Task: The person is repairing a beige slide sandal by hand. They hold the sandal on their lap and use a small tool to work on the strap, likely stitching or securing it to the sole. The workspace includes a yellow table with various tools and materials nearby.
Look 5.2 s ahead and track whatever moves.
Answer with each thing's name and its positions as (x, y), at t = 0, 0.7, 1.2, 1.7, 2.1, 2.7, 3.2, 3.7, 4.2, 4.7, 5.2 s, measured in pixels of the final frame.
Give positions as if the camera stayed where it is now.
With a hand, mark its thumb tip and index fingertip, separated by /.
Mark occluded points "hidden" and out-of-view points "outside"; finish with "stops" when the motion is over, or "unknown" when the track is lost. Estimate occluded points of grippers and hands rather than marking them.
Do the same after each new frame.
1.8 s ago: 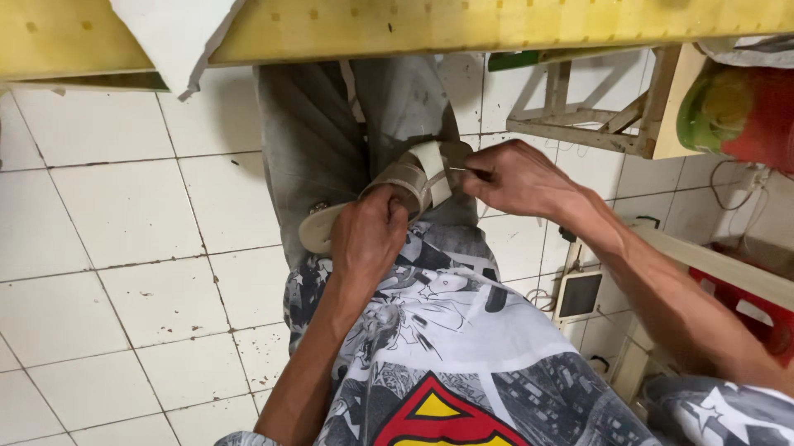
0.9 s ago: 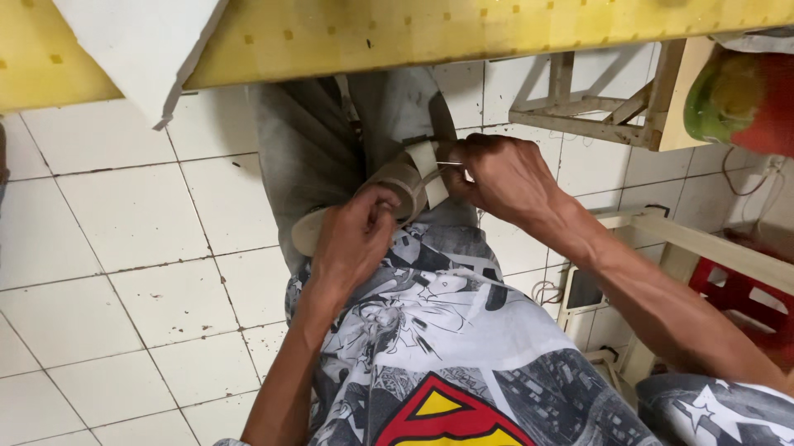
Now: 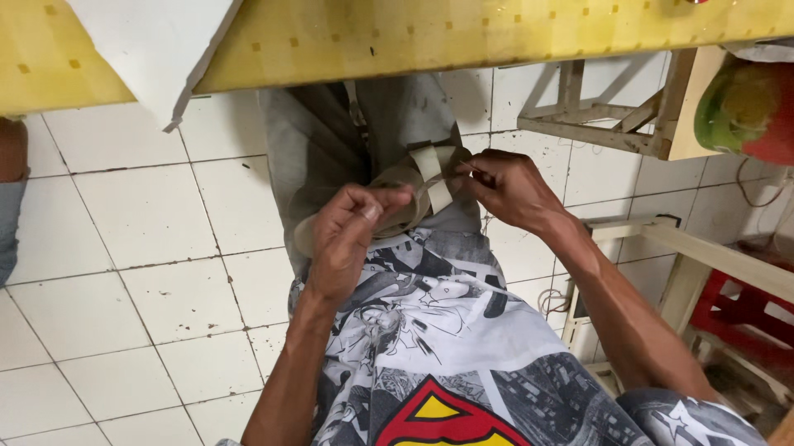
beige slide sandal with white and mesh straps: (399, 196) (393, 194) (390, 200) (390, 249) (447, 179) outside outside outside outside outside outside
small stitching awl with dark handle: (479, 177) (475, 175) (467, 183) (496, 237) (742, 131) outside outside outside outside outside outside
left hand: (374, 206)/(376, 214) (375, 208)/(379, 197) (363, 209)/(356, 219) (346, 306)/(330, 294) (504, 423)/(450, 262) outside outside outside outside outside outside
right hand: (466, 184)/(454, 176) (444, 178)/(445, 178) (438, 180)/(440, 179) (457, 238)/(456, 237) (633, 128)/(647, 135) outside outside outside outside outside outside

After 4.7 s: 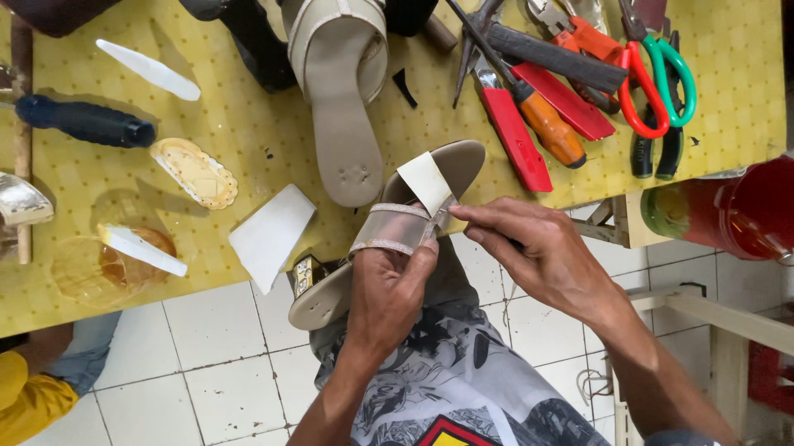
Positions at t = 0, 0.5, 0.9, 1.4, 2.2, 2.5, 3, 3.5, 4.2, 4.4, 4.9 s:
beige slide sandal with white and mesh straps: (391, 230) (390, 238) (385, 248) (383, 251) (398, 330) (410, 317) (407, 311) (405, 307) (408, 306) stops
small stitching awl with dark handle: (486, 227) (490, 239) (474, 241) (470, 240) (459, 328) (467, 318) (462, 311) (459, 304) (463, 306) stops
left hand: (437, 232)/(450, 208) (432, 251)/(443, 218) (427, 257)/(430, 219) (423, 257)/(430, 221) (435, 349)/(426, 299) (433, 353)/(419, 332) (390, 316)/(390, 317) (371, 335)/(374, 331) (410, 316)/(416, 313) (420, 310)/(429, 319) (424, 312)/(430, 320)
right hand: (471, 231)/(447, 205) (468, 238)/(453, 225) (459, 235)/(443, 222) (458, 232)/(442, 229) (441, 326)/(437, 319) (448, 317)/(444, 306) (444, 317)/(439, 305) (443, 309)/(439, 298) stops

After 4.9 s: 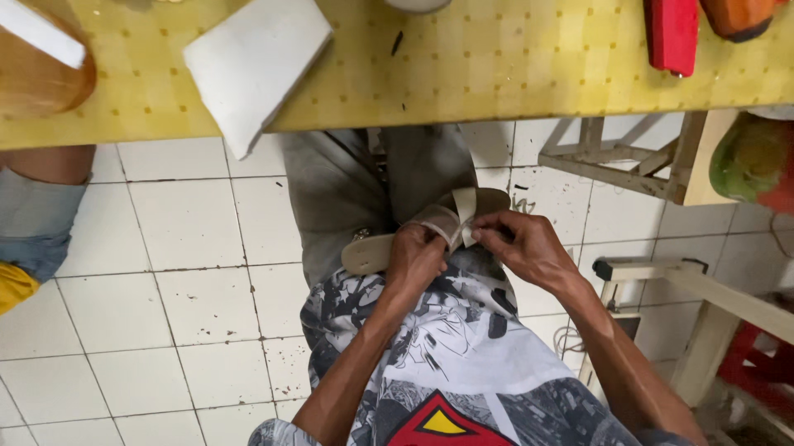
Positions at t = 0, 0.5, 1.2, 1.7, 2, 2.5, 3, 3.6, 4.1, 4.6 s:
small stitching awl with dark handle: (502, 233) (501, 231) (486, 231) (488, 232) (506, 221) (526, 224) (512, 229) (498, 221) (525, 222) (538, 235)
left hand: (443, 239)/(447, 249) (445, 243)/(450, 256) (445, 239)/(450, 251) (446, 233)/(448, 240) (446, 233)/(448, 237) (433, 235)/(433, 224) (428, 235)/(430, 227) (431, 235)/(433, 231) (424, 236)/(430, 229) (414, 239)/(423, 234)
right hand: (478, 235)/(476, 224) (477, 235)/(473, 223) (470, 225)/(480, 232) (471, 223)/(485, 232) (479, 219)/(503, 214) (511, 226)/(511, 226) (505, 226)/(500, 227) (488, 217)/(482, 224) (523, 209)/(513, 215) (520, 236)/(523, 224)

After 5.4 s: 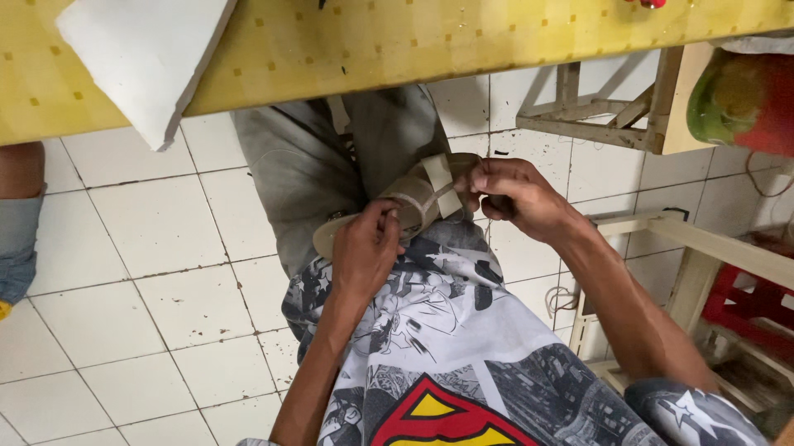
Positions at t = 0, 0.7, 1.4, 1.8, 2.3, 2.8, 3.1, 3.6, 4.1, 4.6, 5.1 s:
beige slide sandal with white and mesh straps: (404, 199) (405, 199) (404, 201) (408, 194) (404, 195) (402, 197) (399, 200) (400, 203) (386, 234) (407, 127) (432, 66)
small stitching awl with dark handle: (496, 198) (469, 186) (469, 165) (586, 131) (481, 177) (479, 170) (475, 173) (479, 184) (476, 220) (630, 58) (659, 113)
left hand: (393, 214)/(402, 207) (391, 215)/(402, 209) (366, 211)/(376, 206) (352, 206)/(359, 215) (374, 202)/(383, 205) (385, 209)/(379, 207) (366, 206)/(361, 214) (300, 230)/(268, 217) (386, 256)/(408, 230) (503, 194)/(501, 84) (484, 122)/(506, 52)
right hand: (471, 183)/(469, 190) (462, 202)/(465, 205) (464, 172)/(469, 171) (569, 144)/(576, 137) (464, 180)/(458, 171) (456, 171)/(454, 167) (454, 171)/(451, 169) (455, 182)/(454, 177) (444, 220)/(446, 215) (544, 43)/(552, 40) (597, 89)/(612, 74)

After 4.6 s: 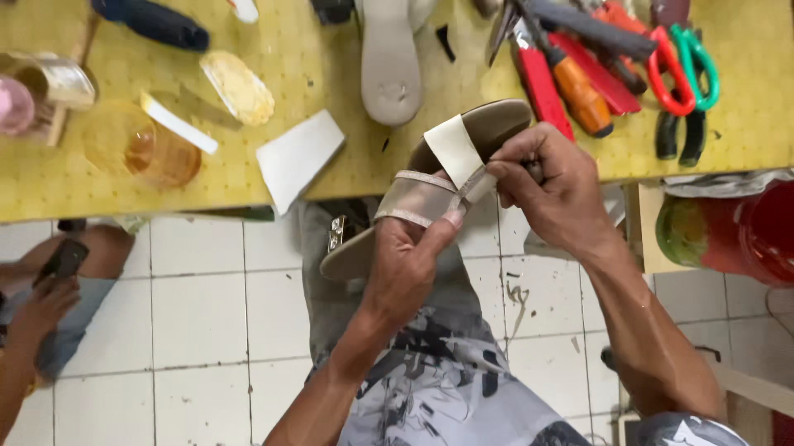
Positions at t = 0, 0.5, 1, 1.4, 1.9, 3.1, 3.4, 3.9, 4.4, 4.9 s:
beige slide sandal with white and mesh straps: (422, 196) (435, 169) (475, 215) (473, 141) (470, 143) (473, 142) (471, 154) (470, 161) stops
small stitching awl with dark handle: (533, 170) (557, 197) (596, 226) (591, 205) (565, 194) (572, 190) (576, 193) (576, 186) (566, 184) (564, 171)
left hand: (467, 222)/(466, 175) (461, 195)/(472, 165) (530, 234)/(536, 190) (513, 149)/(518, 150) (514, 137)/(499, 179) (511, 147)/(514, 152) (504, 169)/(522, 139) (505, 176)/(519, 154) stops
right hand: (492, 163)/(494, 161) (524, 185)/(527, 177) (602, 205)/(609, 179) (582, 199)/(577, 163) (543, 183)/(537, 147) (544, 181)/(535, 152) (554, 178)/(537, 158) (545, 177)/(527, 168) (537, 179)/(523, 162) (532, 165)/(518, 171)

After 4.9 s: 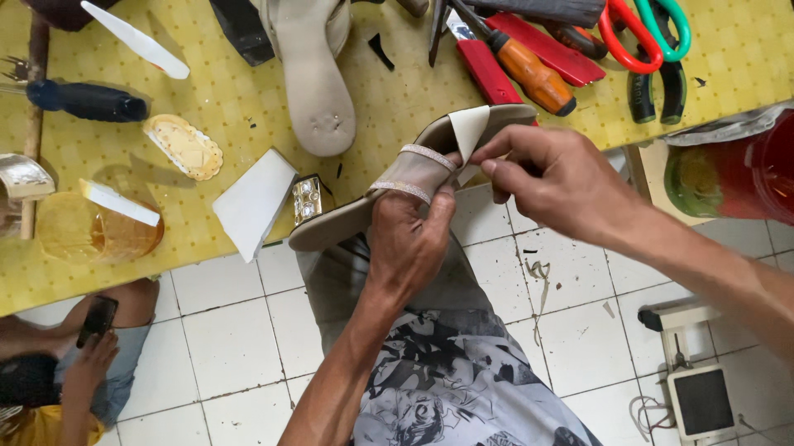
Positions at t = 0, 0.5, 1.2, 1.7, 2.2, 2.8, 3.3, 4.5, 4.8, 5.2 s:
beige slide sandal with white and mesh straps: (412, 177) (409, 262) (423, 289) (428, 281) (432, 282) stops
small stitching awl with dark handle: (521, 166) (511, 268) (476, 290) (485, 279) (485, 278) (489, 273) (488, 275) (478, 276) (475, 274) (480, 254)
left hand: (447, 187)/(461, 157) (434, 282)/(434, 221) (452, 302)/(450, 294) (398, 302)/(397, 302) (408, 299)/(417, 297) (443, 297)/(454, 313) (446, 300)/(455, 313) (446, 298)/(455, 317) (445, 299)/(446, 317) (439, 300)/(443, 318)
right hand: (485, 166)/(475, 173) (479, 271)/(476, 255) (461, 289)/(458, 280) (470, 280)/(469, 270) (471, 280)/(467, 271) (471, 274)/(466, 267) (472, 275)/(470, 272) (464, 273)/(479, 272) (462, 277)/(475, 270) (483, 258)/(479, 259)

